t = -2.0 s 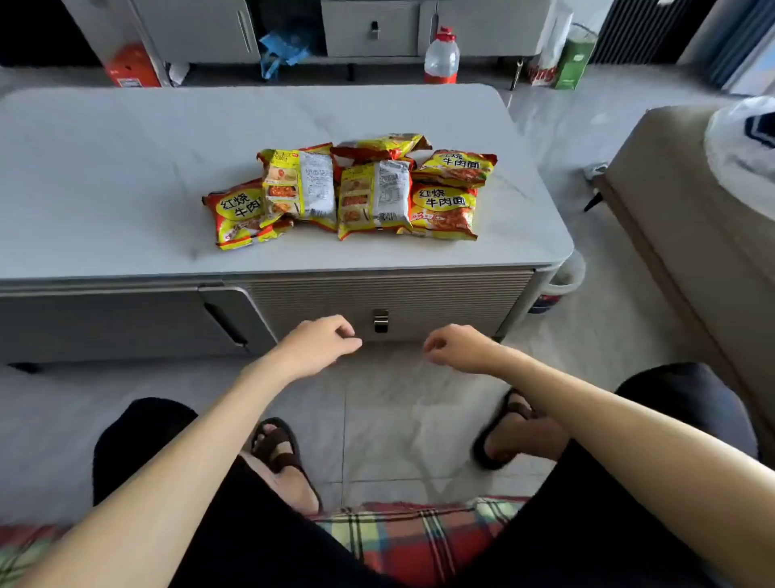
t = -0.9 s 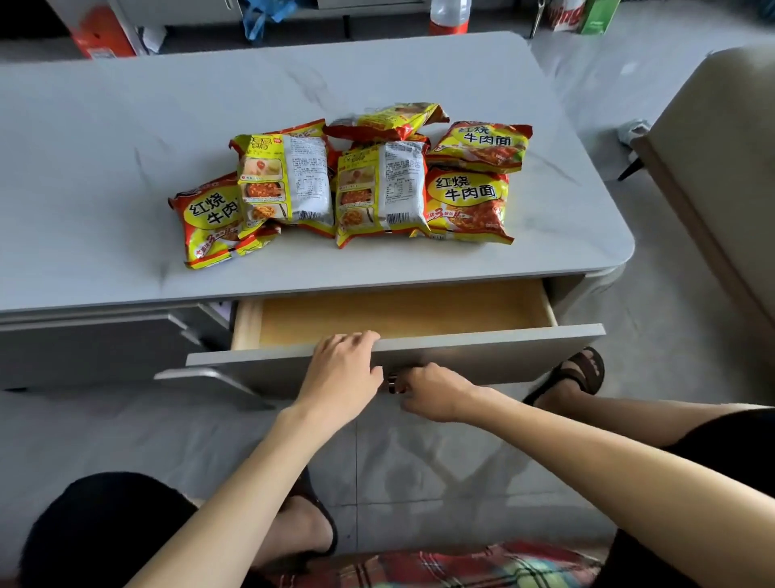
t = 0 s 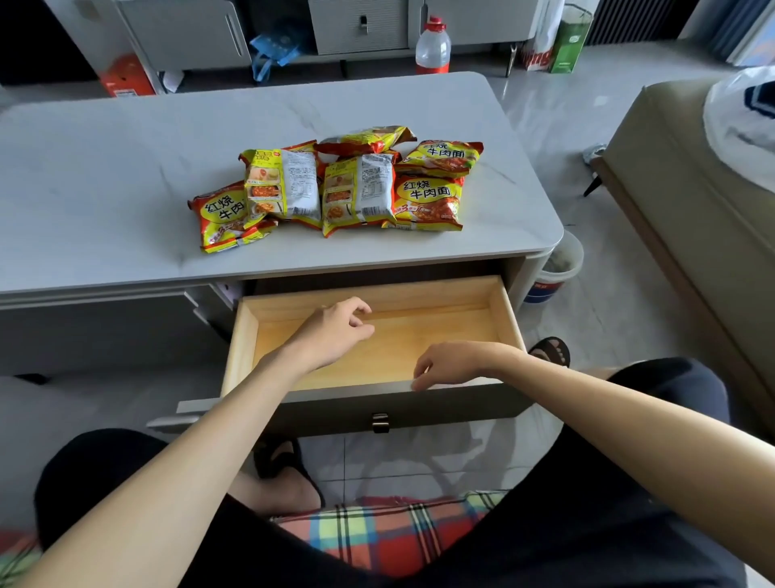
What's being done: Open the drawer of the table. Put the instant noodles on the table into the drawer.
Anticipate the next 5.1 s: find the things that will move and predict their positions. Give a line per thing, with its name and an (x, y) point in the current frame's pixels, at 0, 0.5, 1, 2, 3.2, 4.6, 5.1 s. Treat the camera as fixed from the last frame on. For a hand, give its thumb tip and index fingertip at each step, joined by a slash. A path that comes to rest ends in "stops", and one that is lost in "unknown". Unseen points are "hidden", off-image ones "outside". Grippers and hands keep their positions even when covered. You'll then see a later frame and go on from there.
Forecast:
red and yellow instant noodle packet: (427, 201) (427, 201) (429, 201) (459, 257) (487, 315) (504, 308) (512, 306)
red and yellow instant noodle packet: (360, 190) (360, 190) (361, 184) (359, 245) (429, 304) (487, 312) (491, 309)
left hand: (372, 322)/(371, 309) (372, 252)/(358, 215) (357, 212)/(373, 198) (395, 279)/(403, 215) (421, 288)/(439, 240) (482, 307)/(476, 307) (472, 311)/(467, 302)
right hand: (410, 382)/(418, 384) (448, 214)/(456, 232) (445, 230)/(447, 236) (474, 258)/(472, 264) (491, 302)/(505, 304) (502, 292)/(514, 303) (512, 286)/(517, 273)

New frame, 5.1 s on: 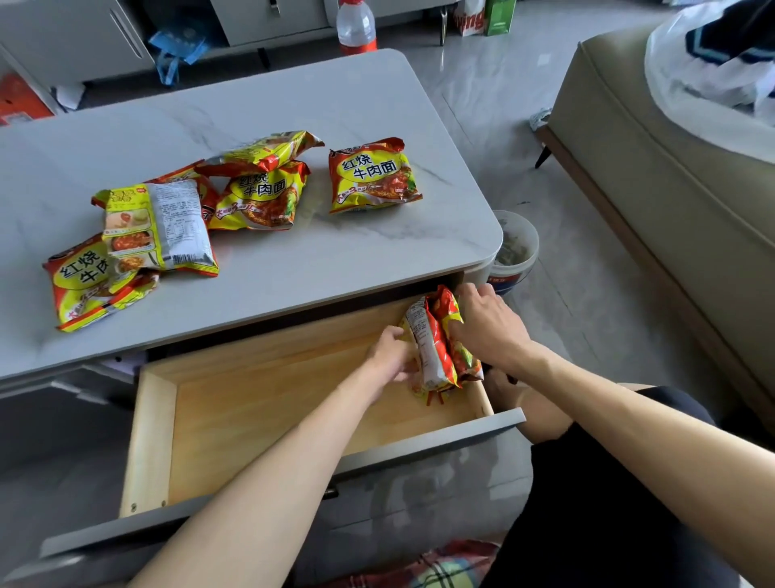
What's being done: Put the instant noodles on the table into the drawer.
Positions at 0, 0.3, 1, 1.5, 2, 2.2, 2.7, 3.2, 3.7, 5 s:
red and yellow instant noodle packet: (455, 333) (461, 348) stops
red and yellow instant noodle packet: (373, 176) (373, 176) (360, 179) (364, 229) (378, 259) (379, 260) (394, 293) (407, 361) (398, 352) (402, 341)
red and yellow instant noodle packet: (262, 153) (262, 153) (267, 150) (269, 195) (279, 276) (283, 268) (270, 261) (309, 325) (323, 374) (387, 364)
left hand: (409, 347)/(405, 333) (332, 272)/(336, 264) (252, 158)/(237, 159) (238, 192)/(211, 172) (273, 312)/(232, 297) (311, 317)/(279, 244) (273, 267)/(314, 201) (282, 306)/(334, 295) (310, 363)/(335, 338) (372, 355)/(369, 334)
right hand: (450, 312)/(456, 294) (393, 245)/(397, 223) (386, 207)/(391, 210) (385, 265)/(384, 269) (385, 277)/(386, 290) (375, 258)/(375, 277) (401, 296)/(402, 305) (403, 352)/(413, 360) (413, 344)/(423, 320) (420, 324)/(422, 314)

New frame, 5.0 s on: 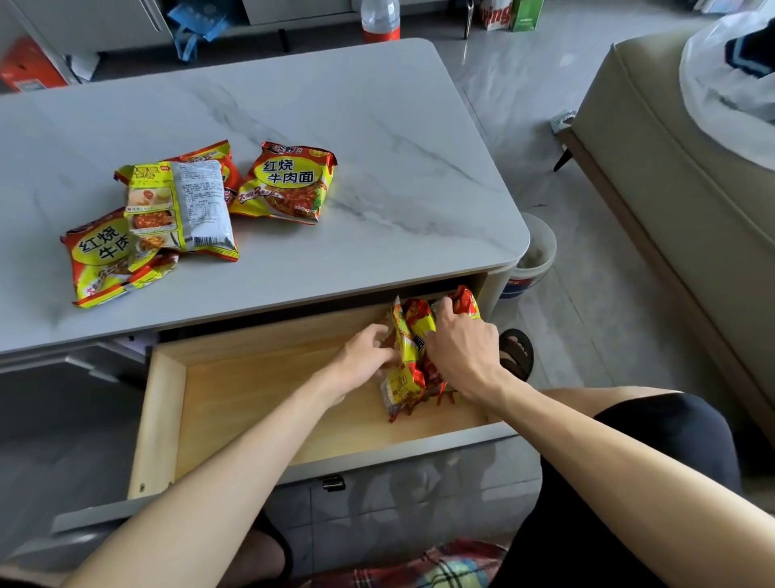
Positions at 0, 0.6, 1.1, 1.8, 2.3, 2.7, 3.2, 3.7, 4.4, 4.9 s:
red and yellow instant noodle packet: (285, 183) (285, 183) (295, 199) (339, 278) (350, 290) (403, 334) (374, 366) (374, 375) (370, 359) (380, 354)
red and yellow instant noodle packet: (179, 209) (183, 208) (179, 201) (207, 304) (222, 299) (224, 300) (201, 302) (258, 325) (334, 357) (359, 362)
left hand: (391, 351)/(387, 330) (161, 261)/(179, 206) (181, 237)/(212, 181) (204, 339)/(221, 306) (266, 341)/(265, 308) (256, 309)/(260, 252) (227, 304)/(246, 271) (226, 328)/(248, 276) (323, 369)/(322, 325) (355, 348)/(323, 322)
right hand: (441, 323)/(443, 313) (306, 211)/(319, 225) (318, 235)/(317, 249) (360, 292)/(366, 313) (354, 294)/(360, 303) (412, 325)/(408, 333) (373, 365)/(378, 296) (382, 365)/(362, 323) (372, 353)/(368, 315) (380, 338)/(384, 318)

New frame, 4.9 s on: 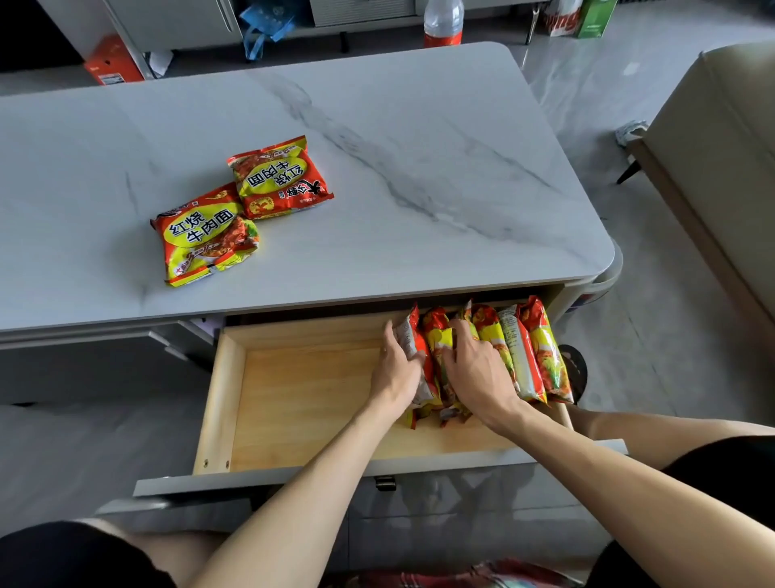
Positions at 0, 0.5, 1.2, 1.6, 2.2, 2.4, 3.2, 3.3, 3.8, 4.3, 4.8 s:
red and yellow instant noodle packet: (279, 177) (279, 177) (265, 175) (268, 175) (352, 244) (390, 303) (413, 283) (414, 283) (385, 376) (366, 390) (374, 368)
red and yellow instant noodle packet: (205, 235) (205, 235) (209, 233) (214, 232) (213, 228) (248, 228) (303, 234) (298, 232) (302, 252) (300, 379) (351, 356)
left hand: (419, 349)/(387, 320) (406, 361)/(410, 340) (190, 229)/(141, 246) (213, 231)/(196, 233) (205, 225)/(168, 225) (234, 225)/(194, 220) (296, 229)/(278, 233) (291, 228)/(271, 232) (290, 250)/(257, 215) (282, 344)/(293, 321) (339, 365)/(331, 335)
right hand: (448, 342)/(452, 321) (457, 334)/(452, 331) (301, 201)/(319, 189) (271, 177)/(296, 175) (366, 252)/(378, 256) (411, 301)/(419, 304) (402, 308)/(396, 309) (388, 298)/(385, 300) (418, 362)/(421, 375) (383, 365)/(399, 390) (387, 366)/(400, 381)

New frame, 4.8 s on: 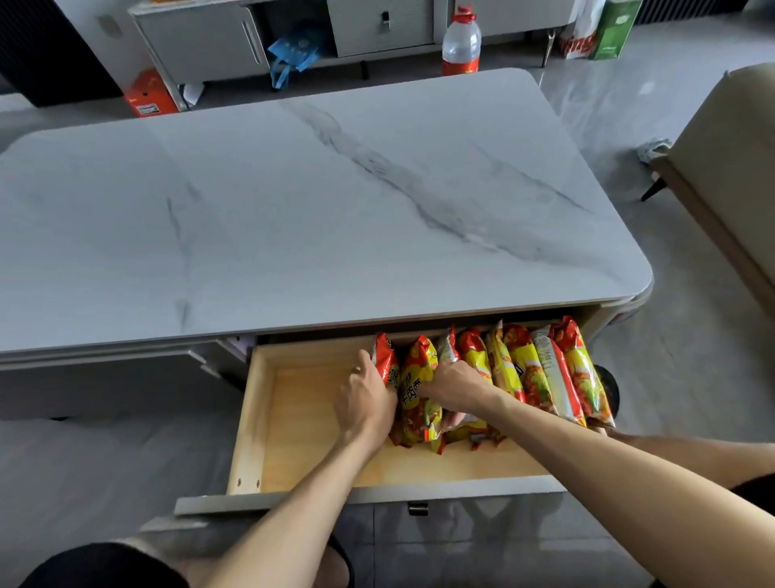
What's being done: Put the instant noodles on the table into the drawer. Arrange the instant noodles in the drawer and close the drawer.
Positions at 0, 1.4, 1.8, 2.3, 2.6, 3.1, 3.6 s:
wooden drawer with grey front: (418, 424) (418, 424) (418, 424) (412, 382) (410, 361) stops
red and yellow instant noodle packet: (419, 390) (435, 430) (435, 430) (435, 430) hidden hidden hidden
red and yellow instant noodle packet: (383, 376) (402, 392) (403, 406) (403, 406) hidden hidden hidden
left hand: (372, 385)/(363, 355) (403, 366)/(383, 356) (378, 380)/(385, 383) (372, 362)/(380, 367) (366, 363)/(375, 367) (375, 354)/(381, 360) (370, 331)/(366, 333)
right hand: (419, 386)/(434, 402) (443, 397)/(453, 397) (465, 511)/(458, 463) (456, 393)/(466, 393) (459, 354)/(457, 348) (449, 355)/(443, 345) (476, 338)/(486, 341)

